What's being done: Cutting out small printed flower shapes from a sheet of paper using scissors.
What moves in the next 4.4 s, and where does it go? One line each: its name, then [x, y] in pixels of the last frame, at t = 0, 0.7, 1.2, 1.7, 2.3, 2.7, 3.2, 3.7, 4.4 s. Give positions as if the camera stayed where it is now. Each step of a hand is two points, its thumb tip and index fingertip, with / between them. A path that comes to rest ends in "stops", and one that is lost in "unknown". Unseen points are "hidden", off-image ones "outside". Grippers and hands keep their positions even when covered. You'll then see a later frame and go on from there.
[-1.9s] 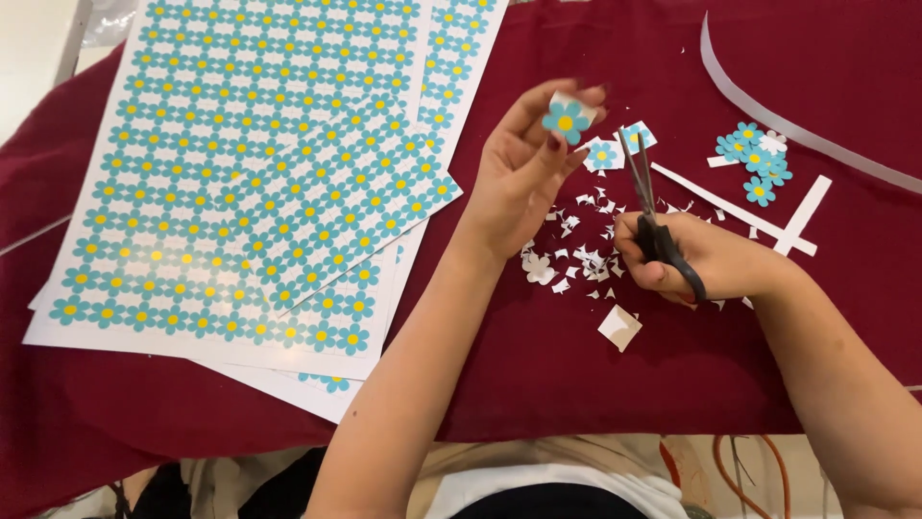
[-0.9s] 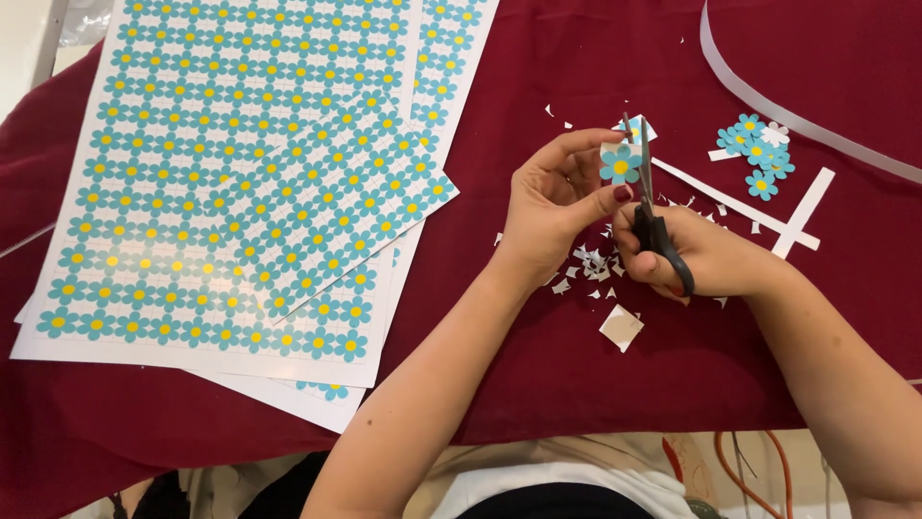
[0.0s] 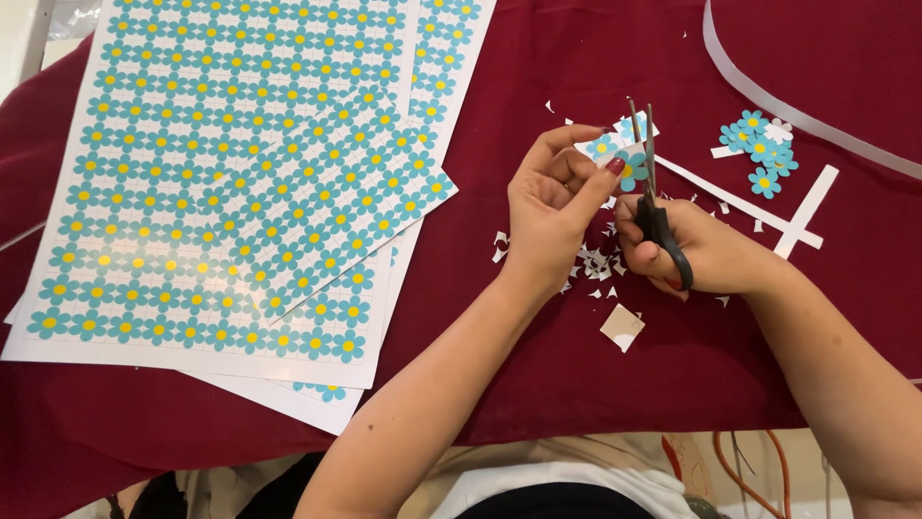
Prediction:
left hand: [615, 168]/[601, 139] [612, 171]/[596, 151] [614, 171]/[593, 162] [612, 174]/[587, 154] [611, 169]/[580, 135] [607, 170]/[570, 127] stops
right hand: [625, 248]/[642, 248] [626, 249]/[642, 249] [620, 247]/[641, 249] [621, 249]/[649, 251] [625, 250]/[660, 251] stops

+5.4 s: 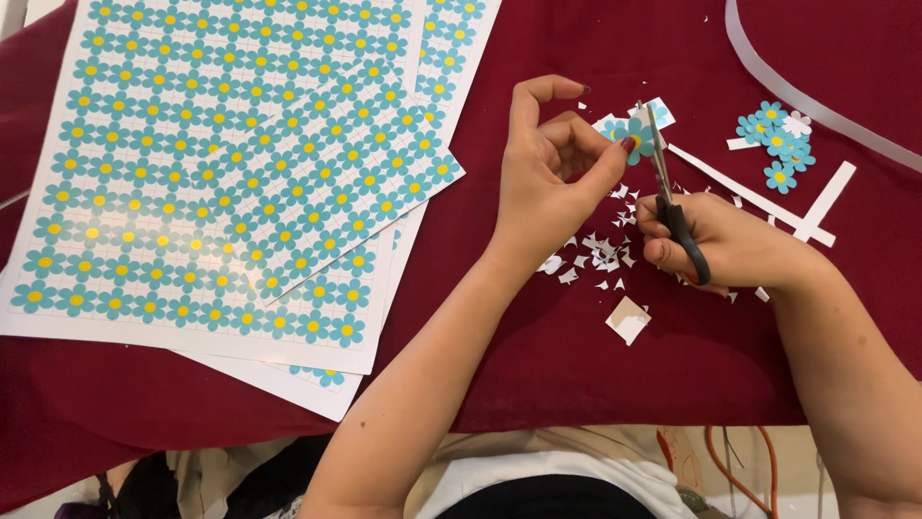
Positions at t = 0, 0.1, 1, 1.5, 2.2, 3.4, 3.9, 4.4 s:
black-handled scissors: [666, 199] [665, 199] [671, 206] [667, 211] [664, 213] stops
left hand: [626, 149]/[584, 100] [626, 148]/[582, 101] [638, 167]/[636, 86] [632, 160]/[640, 96] [632, 155]/[658, 115] [629, 155]/[662, 127] stops
right hand: [637, 248]/[676, 248] [637, 249]/[677, 248] [666, 271]/[677, 263] [656, 271]/[674, 265] [649, 272]/[674, 264] [641, 277]/[676, 266] stops

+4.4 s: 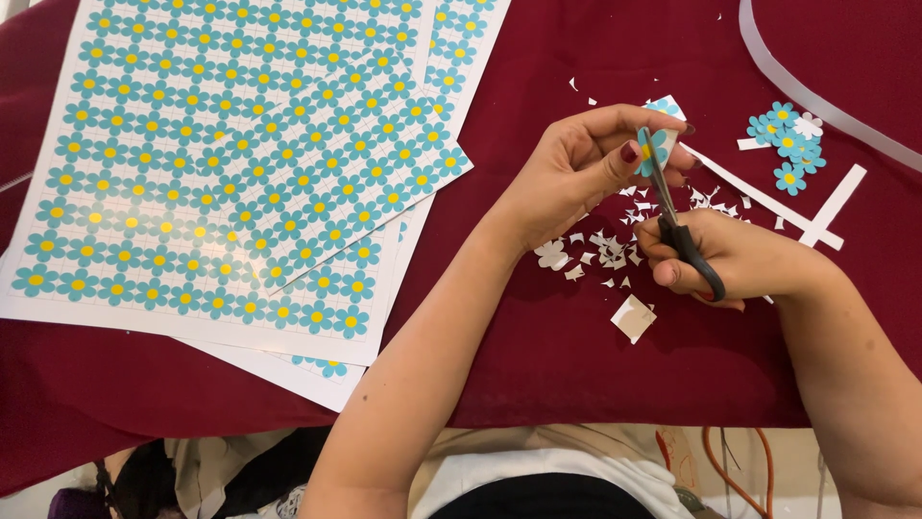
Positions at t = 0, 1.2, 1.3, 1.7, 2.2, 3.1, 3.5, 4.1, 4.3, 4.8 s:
small blue paper flower cutout: [654, 151] [633, 136] [641, 146] [658, 148] [660, 162] [665, 170] [663, 168] stops
left hand: [643, 152]/[681, 129] [615, 131]/[666, 109] [622, 140]/[674, 127] [650, 168]/[692, 134] [649, 172]/[694, 153] [654, 179]/[693, 167] [654, 179]/[694, 158] [657, 182]/[697, 153] stops
right hand: [649, 278]/[688, 268] [662, 287]/[674, 275] [661, 285]/[675, 276] [665, 282]/[677, 277] [691, 284]/[672, 274] [665, 288]/[684, 275] stops

